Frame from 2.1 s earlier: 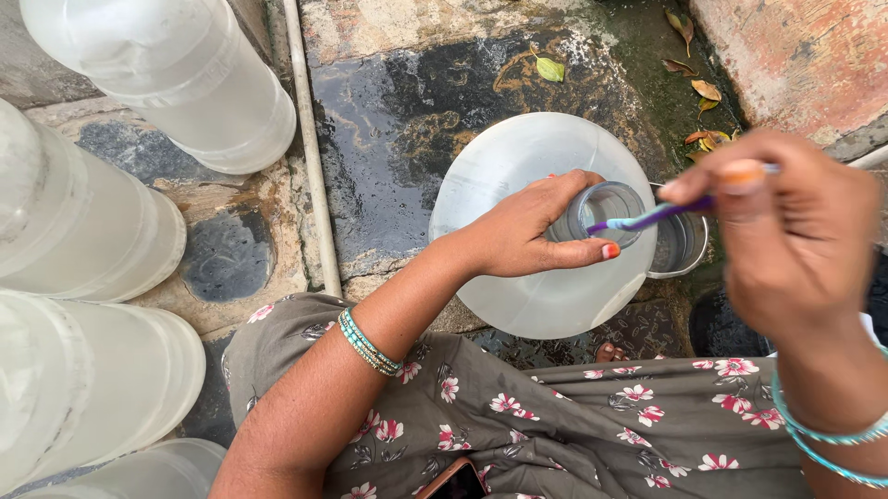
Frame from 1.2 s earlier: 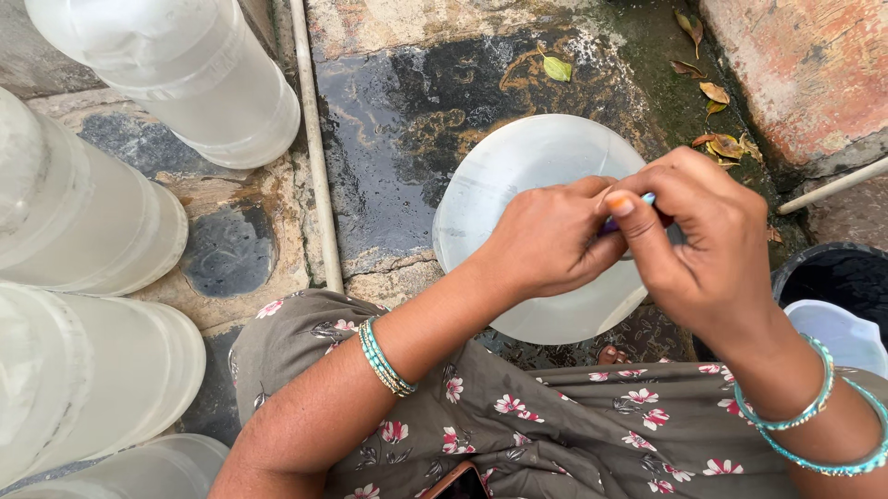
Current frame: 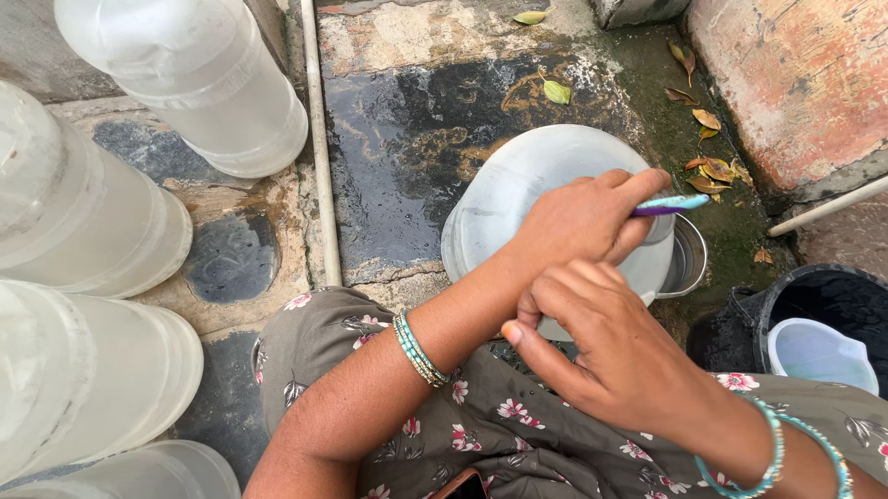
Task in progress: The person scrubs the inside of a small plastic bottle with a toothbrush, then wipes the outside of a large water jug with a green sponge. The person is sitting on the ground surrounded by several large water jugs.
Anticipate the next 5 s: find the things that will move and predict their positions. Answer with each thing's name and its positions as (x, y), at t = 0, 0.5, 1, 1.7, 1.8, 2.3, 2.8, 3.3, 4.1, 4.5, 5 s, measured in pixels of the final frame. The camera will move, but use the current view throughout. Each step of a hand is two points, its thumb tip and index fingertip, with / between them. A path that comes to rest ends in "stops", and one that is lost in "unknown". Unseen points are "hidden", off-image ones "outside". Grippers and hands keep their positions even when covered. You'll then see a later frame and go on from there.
purple and teal toothbrush: (652, 209) (625, 208) (607, 198) (629, 210) (628, 210) (621, 199) (607, 227) (736, 257) (609, 229) (726, 239) (688, 221)
left hand: (642, 224)/(661, 186) (637, 225)/(646, 175) (614, 269)/(618, 189) (635, 281)/(650, 177) (630, 286)/(645, 194) (621, 273)/(619, 204) (610, 292)/(601, 227) (610, 286)/(615, 214) (605, 282)/(603, 220) (610, 274)/(617, 205) (610, 279)/(619, 212)
right hand: (517, 339)/(538, 316) (637, 196)/(639, 180) (639, 162)/(625, 172) (637, 160)/(631, 185) (647, 163)/(629, 183) (666, 176)/(643, 177) (624, 201)/(616, 214) (838, 221)/(760, 242) (618, 181)/(608, 202) (840, 239)/(770, 247) (787, 187)/(731, 219)

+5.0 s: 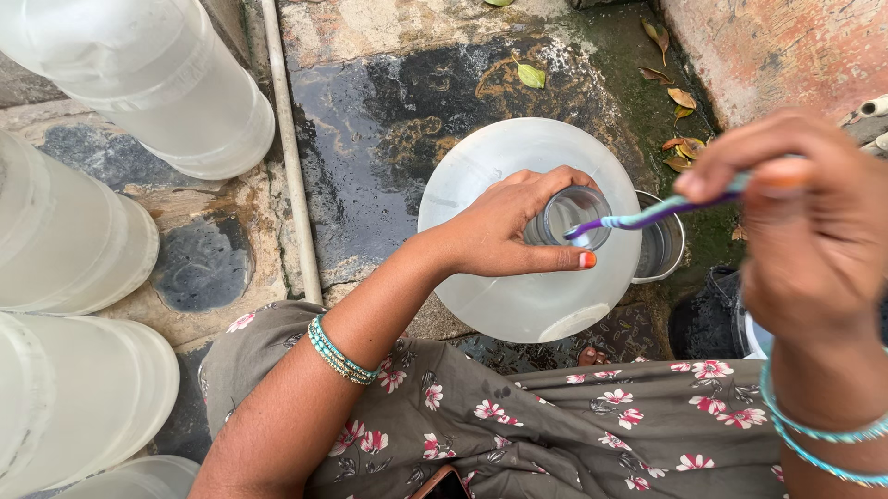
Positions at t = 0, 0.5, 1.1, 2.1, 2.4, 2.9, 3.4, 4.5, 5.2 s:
purple and teal toothbrush: (660, 211) (591, 229) (601, 221) (601, 185) (591, 204) (699, 220) (654, 216) (593, 232) (596, 223)
left hand: (588, 270)/(595, 201) (596, 274)/(595, 210) (608, 276)/(596, 186) (567, 265)/(594, 181) (563, 277)/(603, 184) (550, 262)/(609, 207) (551, 262)/(613, 207) (556, 271)/(606, 219) (562, 274)/(614, 206)
right hand: (757, 174)/(704, 206) (593, 189)/(597, 211) (605, 187)/(603, 193) (661, 135)/(623, 156) (625, 162)/(601, 181) (775, 159)/(724, 186) (716, 169)/(685, 195) (576, 180)/(581, 206) (614, 163)/(597, 200)

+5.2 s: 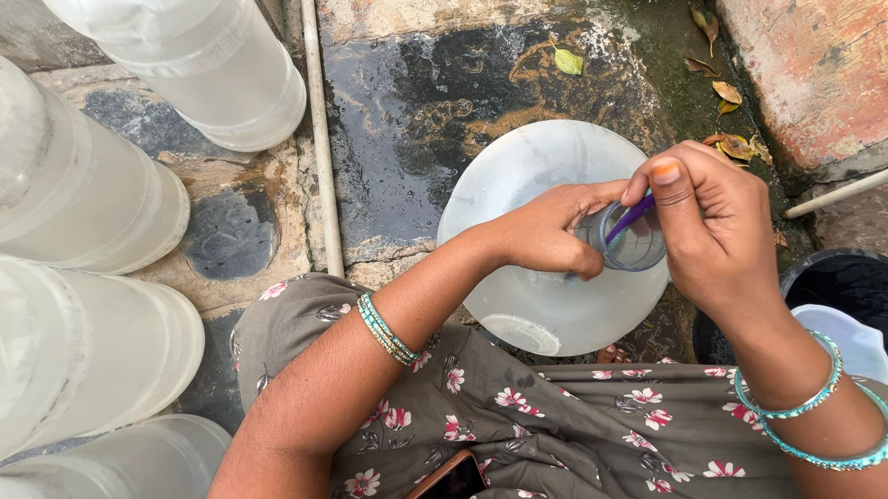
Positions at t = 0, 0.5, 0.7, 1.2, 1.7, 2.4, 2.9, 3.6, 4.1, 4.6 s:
purple and teal toothbrush: (631, 216) (630, 226) (629, 229) (630, 178) (627, 194) (730, 227) (591, 204) (529, 216) (568, 217) (669, 247)
large translucent water jug: (554, 237) (555, 241) (559, 240) (560, 227) (557, 220) (535, 216) stops
left hand: (588, 267)/(649, 201) (594, 280)/(625, 242) (593, 274)/(631, 231) (620, 276)/(648, 169) (602, 257)/(653, 162) (600, 263)/(626, 211) (692, 248)/(680, 60) (402, 467)/(482, 429) (566, 271)/(598, 161) (587, 274)/(608, 224)
right hand: (658, 154)/(634, 193) (608, 230)/(624, 223) (632, 180)/(634, 211) (676, 147)/(642, 156) (649, 163)/(626, 181) (873, 181)/(787, 195) (606, 185)/(596, 196) (533, 199)/(526, 199) (586, 200)/(574, 210) (744, 222)/(697, 230)

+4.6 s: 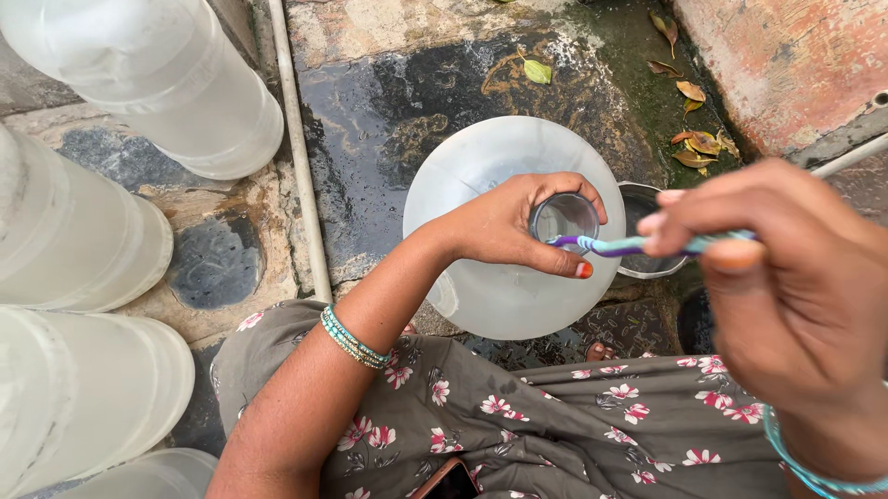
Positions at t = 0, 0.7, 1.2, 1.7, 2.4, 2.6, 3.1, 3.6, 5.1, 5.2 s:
purple and teal toothbrush: (631, 245) (584, 219) (653, 233) (565, 255) (591, 177) (599, 185) (583, 200) (592, 196) (692, 217) (714, 228)
large translucent water jug: (515, 227) (515, 227) (520, 230) (526, 232) (540, 216) (540, 220) (523, 237) stops
left hand: (568, 276)/(585, 225) (584, 269)/(599, 216) (577, 280)/(602, 231) (586, 286)/(620, 220) (594, 246)/(595, 158) (585, 251)/(601, 159) (594, 269)/(611, 162) (588, 258)/(602, 192) (584, 275)/(607, 211) (583, 276)/(606, 213)
right hand: (693, 217)/(658, 227) (606, 185)/(600, 203) (710, 188)/(675, 220) (577, 254)/(573, 243) (637, 126)/(604, 153) (638, 132)/(608, 162) (607, 159)/(593, 181) (631, 169)/(610, 187) (772, 180)/(722, 200) (790, 204)/(739, 220)

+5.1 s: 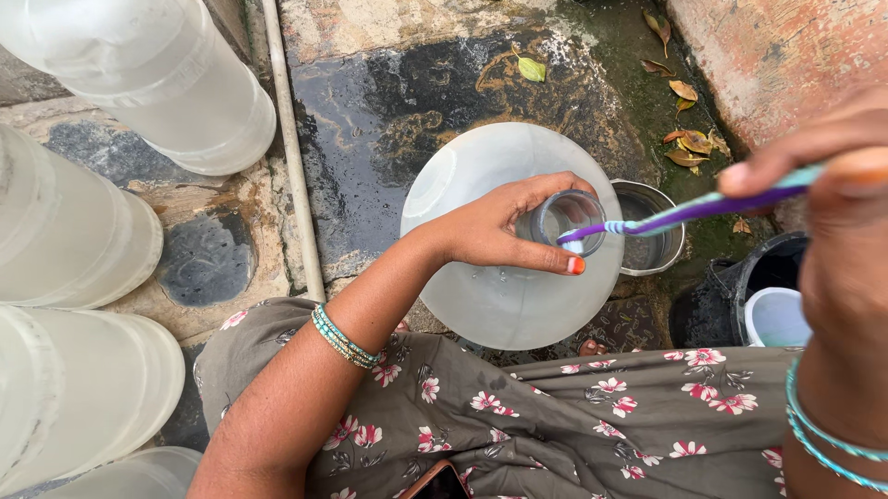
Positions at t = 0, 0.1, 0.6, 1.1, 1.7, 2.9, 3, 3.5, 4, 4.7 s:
purple and teal toothbrush: (680, 215) (702, 226) (653, 219) (566, 215) (563, 249) (570, 206) (566, 215) (694, 216) (603, 208) (649, 221)
left hand: (574, 273)/(598, 209) (574, 273)/(597, 211) (575, 273)/(599, 209) (566, 276)/(594, 206) (572, 298)/(589, 253) (586, 270)/(606, 193) (586, 261)/(606, 197) (589, 257)/(599, 210) (584, 250)/(594, 204) (589, 248)/(602, 200)
right hand: (758, 179)/(710, 198) (775, 203)/(726, 218) (707, 185)/(674, 200) (574, 173)/(565, 196) (559, 241)/(570, 235) (577, 187)/(574, 192) (572, 196)/(567, 201) (784, 160)/(717, 195) (665, 166)/(639, 198) (747, 182)/(699, 210)

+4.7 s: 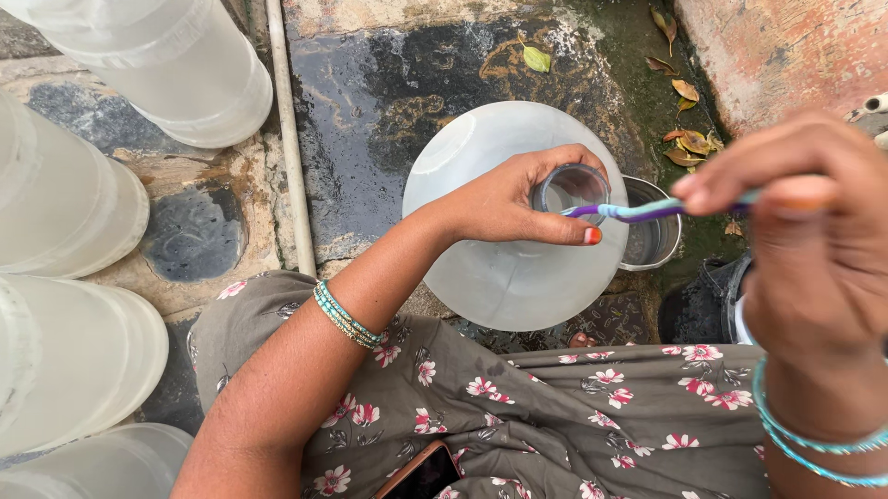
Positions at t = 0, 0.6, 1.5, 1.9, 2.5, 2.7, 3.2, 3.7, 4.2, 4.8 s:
purple and teal toothbrush: (658, 209) (654, 208) (590, 224) (652, 247) (645, 237) (620, 234) (707, 245) (578, 229) (600, 208) (616, 164)
large translucent water jug: (516, 216) (519, 220) (516, 221) (517, 225) (517, 224) (518, 224) (523, 227) (527, 230) (537, 228) (528, 209)
left hand: (588, 239)/(603, 192) (593, 253)/(608, 207) (564, 255)/(585, 214) (565, 265)/(587, 227) (556, 264)/(582, 225) (559, 259)/(584, 218) (565, 262)/(594, 224) (584, 274)/(604, 229) (612, 268)/(626, 196) (599, 235)/(614, 149)
right hand: (763, 172)/(707, 202) (737, 173)/(695, 207) (648, 211)/(634, 229) (732, 257)/(692, 270) (756, 265)/(700, 274) (696, 250)/(667, 263) (859, 226)/(743, 253) (576, 193)/(589, 201) (614, 143)/(605, 189) (648, 127)/(617, 148)

